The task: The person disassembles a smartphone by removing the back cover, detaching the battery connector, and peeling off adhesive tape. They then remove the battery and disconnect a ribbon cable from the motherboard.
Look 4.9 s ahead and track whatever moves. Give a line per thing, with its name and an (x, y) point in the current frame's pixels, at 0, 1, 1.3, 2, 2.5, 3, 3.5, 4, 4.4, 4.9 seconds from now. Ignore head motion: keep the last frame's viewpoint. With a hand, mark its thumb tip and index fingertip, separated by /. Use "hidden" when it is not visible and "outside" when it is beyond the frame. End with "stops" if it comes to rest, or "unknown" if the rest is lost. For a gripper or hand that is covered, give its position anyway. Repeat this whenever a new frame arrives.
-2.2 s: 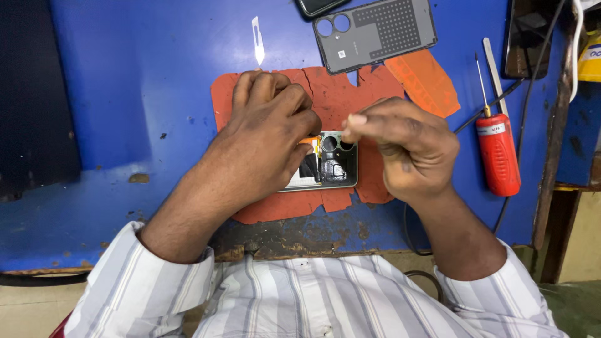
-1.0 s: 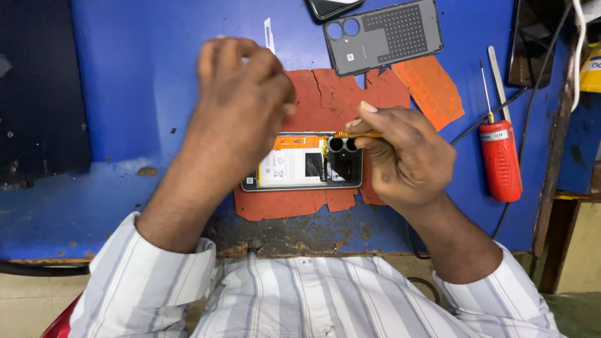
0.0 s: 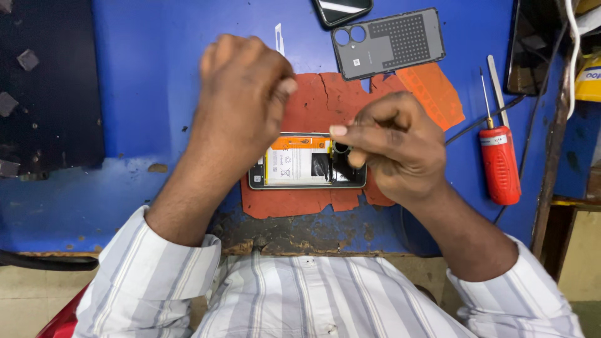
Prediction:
opened smartphone with exposed battery: (307, 161) (307, 161) (307, 161) (307, 161) (307, 161) (309, 161) (370, 149) stops
yellow precision screwdriver: (340, 140) (342, 129) (344, 129) (372, 133) (403, 125) (443, 121) (362, 163) (338, 163) (325, 178) (321, 178)
left hand: (292, 81)/(284, 79) (324, 156)/(328, 128) (324, 156)/(326, 132) (336, 152)/(338, 132) (281, 94)/(270, 90) (266, 200)/(267, 124) (326, 184)/(331, 109) (322, 185)/(328, 114) (328, 187)/(326, 114) (321, 183)/(319, 111)
right hand: (345, 147)/(338, 129) (351, 132)/(343, 115) (357, 130)/(347, 118) (369, 130)/(379, 107) (391, 126)/(418, 100) (438, 122)/(481, 103) (358, 159)/(372, 140) (338, 169)/(342, 154) (329, 186)/(320, 184) (350, 186)/(319, 185)

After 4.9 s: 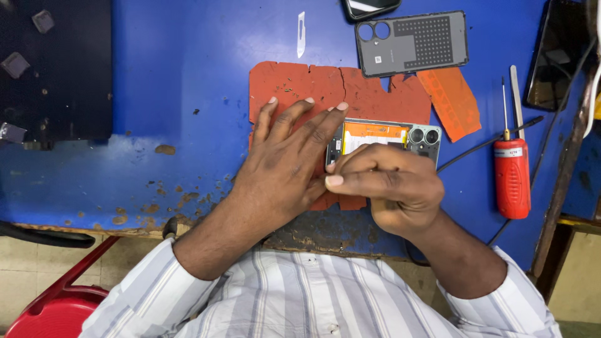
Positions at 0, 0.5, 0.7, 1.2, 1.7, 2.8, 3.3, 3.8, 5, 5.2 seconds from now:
yellow precision screwdriver: (334, 175) (334, 167) (331, 159) (337, 156) (329, 189) (362, 231) (332, 178) (352, 194) (336, 180) (335, 180)
left hand: (331, 180)/(338, 105) (331, 176)/(339, 106) (334, 178)/(338, 109) (311, 163)/(331, 143) (333, 178)/(338, 152) (299, 157)/(319, 143) (297, 152)/(319, 127) (303, 158)/(322, 126) (330, 179)/(335, 123) (329, 177)/(334, 123)
right hand: (362, 185)/(333, 182) (361, 180)/(339, 166) (335, 171)/(321, 161) (349, 159)/(338, 130) (338, 174)/(333, 132) (382, 242)/(370, 227) (346, 205)/(340, 179) (364, 199)/(364, 186) (334, 201)/(331, 189) (335, 189)/(330, 187)

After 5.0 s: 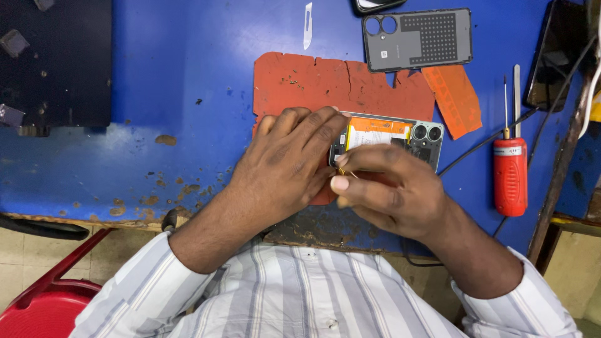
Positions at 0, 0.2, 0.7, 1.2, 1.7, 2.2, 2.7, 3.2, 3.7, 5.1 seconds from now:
yellow precision screwdriver: (343, 174) (342, 173) (346, 165) (345, 161) (348, 160) (361, 162) (369, 157) (359, 160) (351, 159) (364, 155)
left hand: (334, 174)/(341, 117) (333, 172)/(341, 117) (331, 176)/(340, 118) (331, 171)/(342, 117) (328, 174)/(340, 118) (331, 179)/(340, 137) (302, 134)/(305, 121) (283, 104)/(281, 101) (291, 91)/(290, 84) (329, 155)/(340, 144)
right hand: (339, 195)/(339, 183) (341, 183)/(338, 180) (357, 174)/(343, 175) (363, 175)/(347, 167) (343, 191)/(350, 166) (374, 166)/(371, 156) (365, 158)/(379, 137) (345, 181)/(361, 160) (370, 163)/(351, 163) (369, 156)/(373, 144)

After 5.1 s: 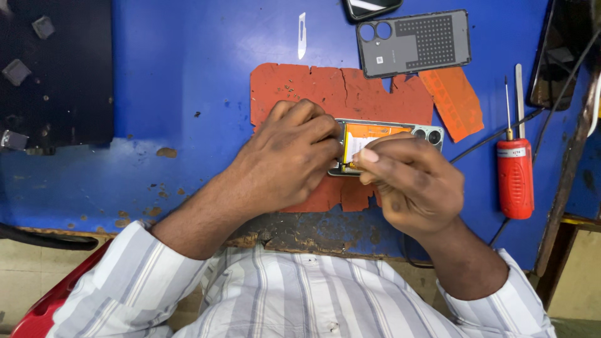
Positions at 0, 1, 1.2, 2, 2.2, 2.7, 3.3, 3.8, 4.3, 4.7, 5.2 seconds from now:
yellow precision screwdriver: (359, 163) (340, 158) (351, 151) (349, 144) (349, 145) (371, 152) (350, 151) (342, 154) (341, 152) stops
left hand: (326, 163)/(336, 152) (294, 108)/(296, 98) (294, 110)/(298, 98) (318, 154)/(332, 138) (317, 156)/(332, 138) (330, 152)/(334, 139) (287, 101)/(286, 95) (285, 103)/(286, 94) (327, 158)/(331, 141) stops
right hand: (365, 163)/(366, 153) (362, 161)/(341, 161) (374, 150)/(351, 142) (353, 160)/(357, 133) (351, 162)/(357, 141) (370, 152)/(386, 130) (344, 148)/(353, 137) (356, 151)/(339, 153) (357, 148)/(340, 146) (357, 149)/(342, 142) (347, 151)/(343, 139)

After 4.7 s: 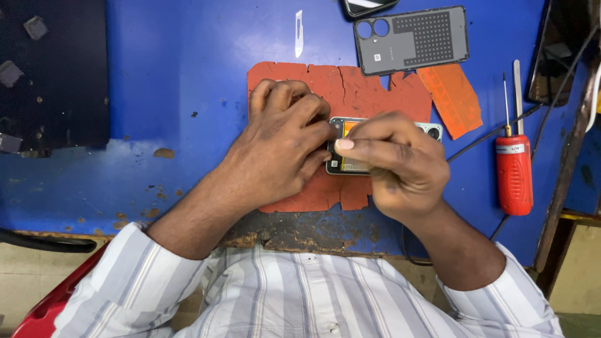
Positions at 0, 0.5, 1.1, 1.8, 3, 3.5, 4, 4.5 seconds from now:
yellow precision screwdriver: (342, 147) (342, 147) (364, 135) (342, 132) (344, 130) (369, 125) (365, 111) (338, 121)
left hand: (323, 157)/(330, 138) (323, 158)/(329, 138) (283, 99)/(287, 93) (304, 123)/(303, 105) (327, 159)/(327, 115) (321, 134)/(321, 124) (296, 112)/(296, 97) (322, 155)/(318, 150)
right hand: (356, 148)/(341, 140) (346, 149)/(342, 138) (359, 134)/(370, 112) (363, 135)/(335, 121) (342, 141)/(346, 116) (369, 126)/(382, 101) (365, 103)/(369, 80) (361, 120)/(339, 112)

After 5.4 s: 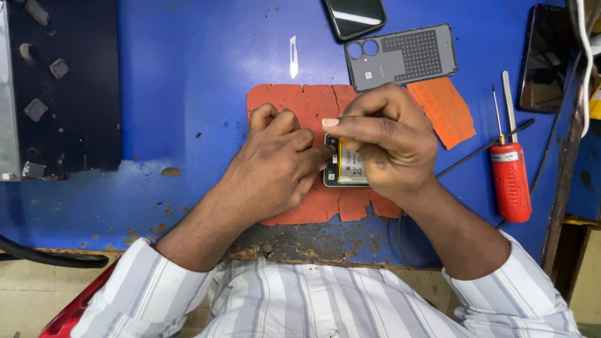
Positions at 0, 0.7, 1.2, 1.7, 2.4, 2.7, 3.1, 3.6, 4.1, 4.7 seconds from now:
opened smartphone with exposed battery: (379, 160) (383, 161) (383, 161) (383, 161) (382, 161) (381, 161) (381, 161) (368, 165) (367, 167) (379, 169)
yellow precision screwdriver: (334, 131) (339, 128) (367, 126) (343, 132) (341, 128) (346, 125) (341, 126) (331, 133) (348, 138) (538, 132)
left hand: (319, 169)/(324, 156) (313, 146)/(315, 142) (304, 131)/(304, 121) (287, 119)/(287, 108) (333, 200)/(329, 127) (334, 198)/(329, 130) (333, 200)/(329, 129) (326, 203)/(314, 129) (318, 149)/(318, 134) (336, 181)/(343, 133)
right hand: (353, 132)/(330, 121) (356, 129)/(334, 113) (375, 122)/(369, 96) (354, 133)/(340, 122) (356, 132)/(338, 115) (352, 124)/(343, 106) (355, 127)/(343, 115) (340, 135)/(328, 120) (360, 138)/(355, 121) (527, 133)/(598, 112)

